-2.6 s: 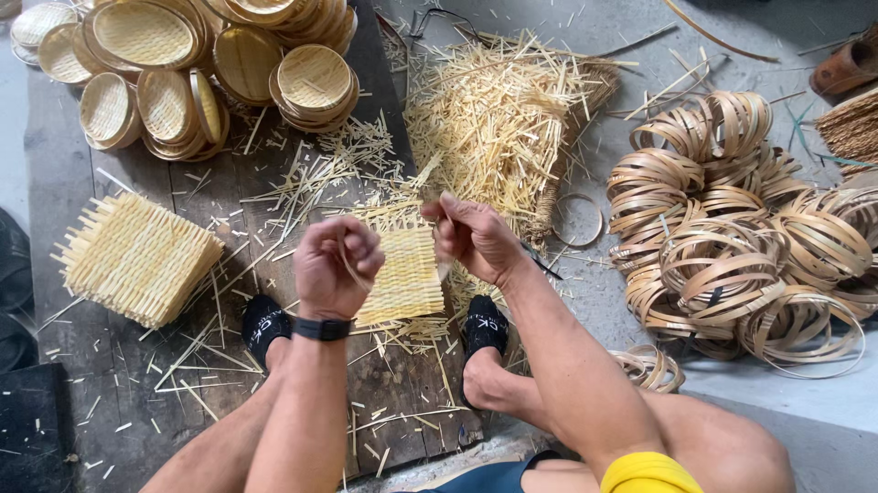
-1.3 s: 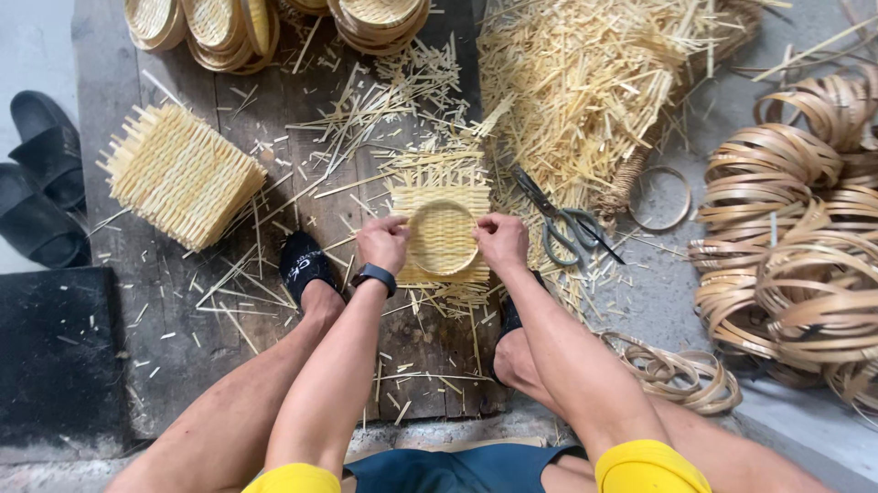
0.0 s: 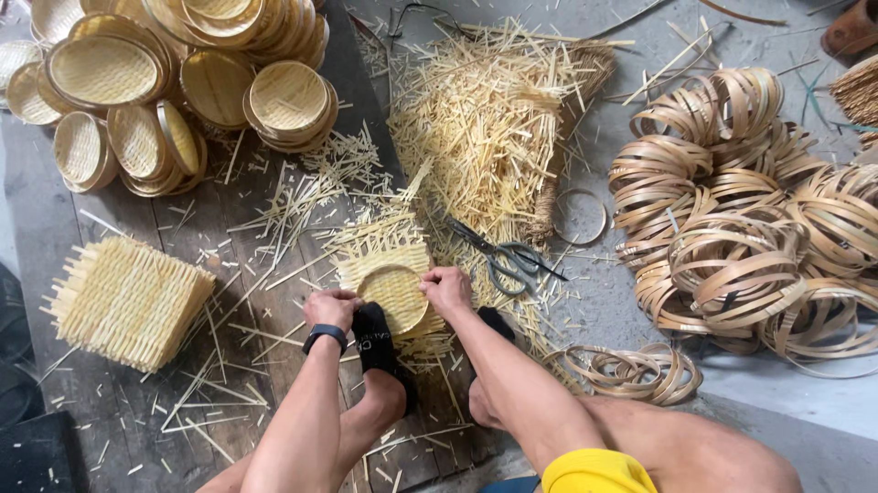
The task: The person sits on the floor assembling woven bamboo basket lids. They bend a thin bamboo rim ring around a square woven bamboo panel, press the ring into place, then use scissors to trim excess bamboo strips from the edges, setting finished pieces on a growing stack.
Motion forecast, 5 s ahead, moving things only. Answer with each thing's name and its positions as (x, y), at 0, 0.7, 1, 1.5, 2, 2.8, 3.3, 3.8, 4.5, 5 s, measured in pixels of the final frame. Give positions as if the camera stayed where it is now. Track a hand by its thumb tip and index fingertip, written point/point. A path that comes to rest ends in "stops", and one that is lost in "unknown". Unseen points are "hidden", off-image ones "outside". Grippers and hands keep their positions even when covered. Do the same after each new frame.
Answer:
thin bamboo rim ring: (392, 299) (393, 301) (399, 300) (399, 295) (397, 295) (390, 298) (396, 291) (395, 294) (407, 277) (406, 279)
woven bamboo panel: (390, 285) (390, 285) (399, 284) (400, 288) (399, 294) (391, 300) (396, 289) (392, 294) (409, 276) (406, 279)
round wooden mold with handle: hidden hidden hidden hidden hidden hidden (422, 293) (395, 294) (408, 282) (406, 281)
large metal scissors: (499, 256) (499, 256) (499, 256) (499, 256) (499, 256) (499, 256) (499, 256) (498, 255) (487, 279) (473, 273)
left hand: (362, 296)/(355, 291) (365, 300)/(357, 295) (397, 265)/(397, 256) (392, 255)/(392, 253) (393, 249)/(391, 253) (361, 261)/(358, 268) (391, 266)/(380, 262) (406, 318)/(392, 305) (421, 304)/(405, 263) (412, 298)/(400, 259)
right hand: (419, 285)/(421, 279) (413, 286)/(424, 282) (394, 320)/(398, 342) (395, 324)/(404, 343) (405, 263)/(419, 280) (364, 259)/(385, 266) (515, 218)/(526, 214) (505, 276)/(515, 248) (478, 290)/(495, 268) (474, 276)/(493, 258)

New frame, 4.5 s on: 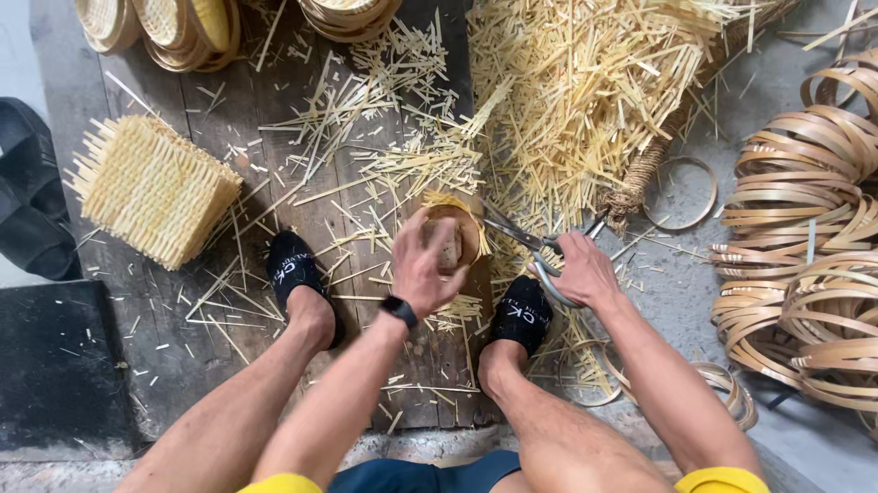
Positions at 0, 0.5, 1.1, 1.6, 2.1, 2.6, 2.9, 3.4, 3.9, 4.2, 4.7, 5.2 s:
woven bamboo panel: (451, 230) (447, 231) (447, 243) (444, 240) (446, 246) (447, 244) (447, 244) (445, 240) (444, 242) stops
large metal scissors: (540, 249) (526, 236) (523, 236) (517, 237) (518, 241) (526, 243) (518, 236) (518, 237) (515, 234) (512, 231) (515, 233) (564, 212)
left hand: (458, 267)/(450, 220) (449, 258)/(445, 212) (435, 263)/(461, 220) (461, 261)/(437, 218) (461, 276)/(462, 229) (455, 269)/(441, 224) (453, 271)/(455, 227) (459, 270)/(467, 236) (460, 268)/(464, 247) (459, 272)/(473, 257) (448, 279)/(460, 269) (428, 211)/(424, 208)
right hand: (528, 267)/(555, 244) (527, 245)/(556, 230) (541, 229)/(548, 233) (529, 239)/(544, 236) (522, 241)/(544, 235) (553, 242)/(549, 239) (520, 249)/(545, 229) (528, 244)/(540, 227) (530, 236)/(548, 238) (533, 244)/(547, 228) (528, 249)/(548, 232) (555, 241)/(586, 217)

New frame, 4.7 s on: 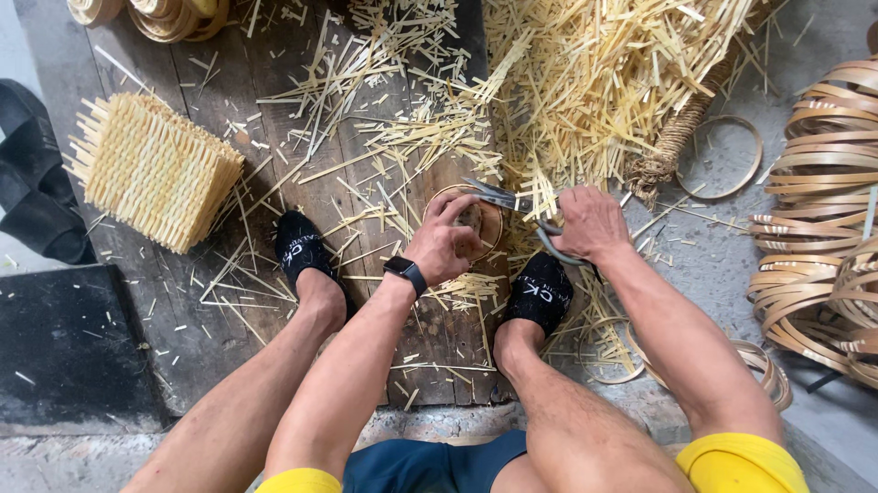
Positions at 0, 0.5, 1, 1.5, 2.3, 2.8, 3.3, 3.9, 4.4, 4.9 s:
thin bamboo rim ring: (464, 223) (462, 225) (479, 241) (485, 254) (471, 234) (479, 224) (478, 236) (468, 231) (390, 190) hidden
woven bamboo panel: (464, 223) (462, 225) (479, 239) (485, 254) (471, 234) (479, 224) (478, 236) (468, 231) (390, 190) hidden
round wooden mold with handle: (466, 223) (459, 228) (477, 252) (484, 255) (474, 236) (481, 230) (483, 235) (479, 230) (512, 231) (488, 238)
large metal scissors: (534, 207) (587, 182) stops
left hand: (463, 259)/(475, 248) (439, 187)/(436, 183) (463, 222)/(462, 212) (465, 220)/(465, 215) (445, 249)/(452, 244) (449, 223)/(453, 203) (450, 229)/(453, 224) (457, 203)/(460, 195) (334, 133)/(353, 150) (412, 171)/(421, 179)
right hand: (548, 225)/(570, 206) (577, 215)/(613, 188) (499, 227)/(497, 212) (504, 225)/(506, 221) (504, 230)/(505, 229) (509, 228)/(501, 212) (511, 232)/(505, 224) (469, 233)/(465, 246) (534, 238)/(515, 231) (508, 244)/(491, 235)

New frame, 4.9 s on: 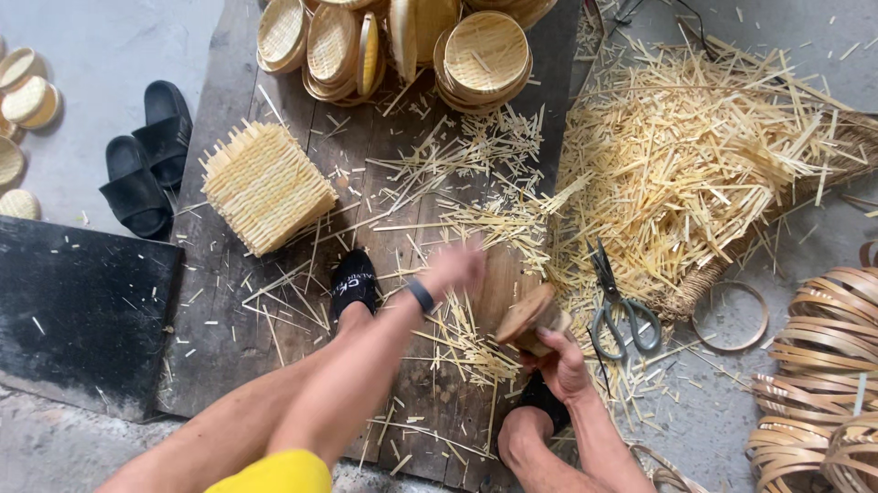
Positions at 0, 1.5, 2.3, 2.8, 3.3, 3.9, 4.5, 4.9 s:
thin bamboo rim ring: hidden (419, 89) (372, 2) hidden hidden hidden hidden hidden
woven bamboo panel: hidden (419, 89) (372, 2) hidden hidden hidden hidden hidden
round wooden mold with handle: (530, 320) (501, 304) (501, 304) (501, 304) hidden hidden hidden hidden
woven bamboo panel: (266, 186) (266, 186) (267, 181) (354, 157) (499, 294) stops
bunch of small bamboo rings: (665, 477) (665, 477) (665, 477) (665, 477) (665, 477) (665, 477) outside outside
left hand: (480, 247)/(483, 255) (391, 100)/(381, 95) (277, 224)/(276, 209) (343, 206)/(347, 212) (477, 328)/(470, 303) (471, 298)/(462, 293) (454, 280)/(422, 253) (424, 278)/(402, 255)
right hand: (548, 330)/(532, 319) (537, 339)/(528, 336) (533, 336)/(526, 333) (555, 325)/(543, 325) (533, 317)/(540, 307) (535, 318)/(540, 311) outside/(690, 470) outside

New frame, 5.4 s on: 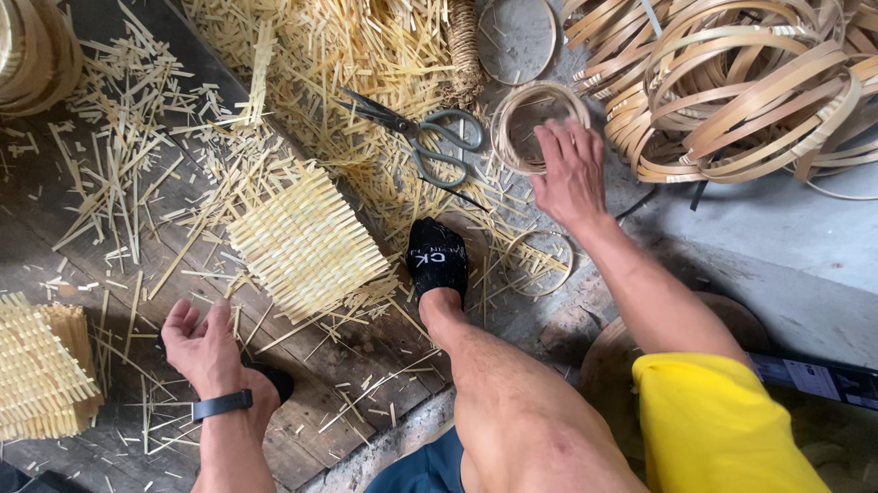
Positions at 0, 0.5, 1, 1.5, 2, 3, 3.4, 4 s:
thin bamboo rim ring: (538, 263) (539, 266) (296, 288) (216, 413) (221, 355) (297, 268) (293, 272) (289, 274)
left hand: (222, 304)/(186, 302) (186, 310)/(142, 310) (218, 284)/(286, 270) (162, 321)/(192, 347) (154, 309)/(173, 313) (268, 268)/(259, 266) stops
right hand: (538, 177)/(541, 136) (548, 232)/(547, 230) (382, 343)/(353, 345) (210, 282)/(259, 311) (266, 272)/(268, 267) (330, 228)/(331, 218) (322, 232)/(325, 216) (316, 228)/(319, 214)

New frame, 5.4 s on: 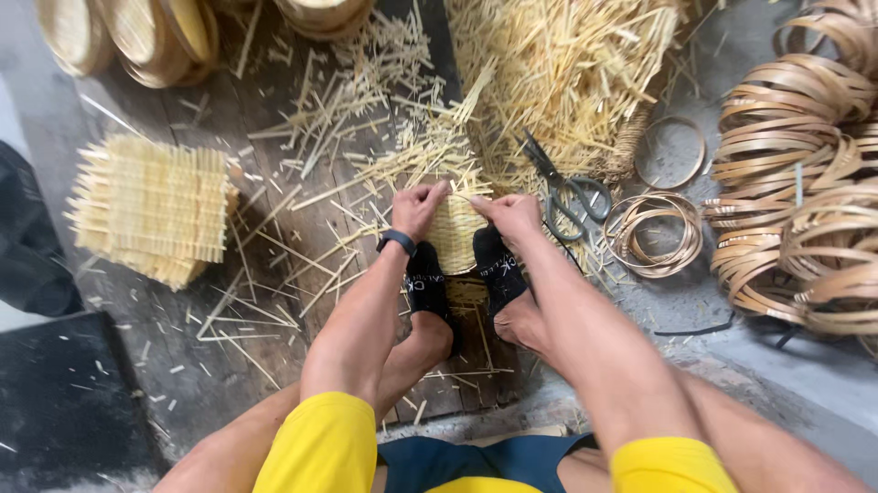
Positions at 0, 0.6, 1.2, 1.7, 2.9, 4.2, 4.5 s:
round wooden mold with handle: hidden (451, 226) (457, 216) (451, 219) (470, 220) stops
large metal scissors: (561, 189) (566, 198) (560, 220) (518, 237) (529, 207) stops
thin bamboo rim ring: (456, 233) (451, 226) (455, 216) (448, 217) (467, 219) stops
left hand: (452, 182)/(448, 187) (460, 264)/(453, 248) (475, 241)/(456, 182) (464, 243)/(438, 197) (465, 245)/(472, 199) (477, 247)/(481, 218) (472, 249)/(482, 222)
right hand: (476, 190)/(490, 205) (575, 225)/(588, 201) (540, 241)/(566, 241) (508, 255)/(524, 269) (559, 217)/(562, 203) (546, 209)/(559, 197) (546, 205)/(558, 200)

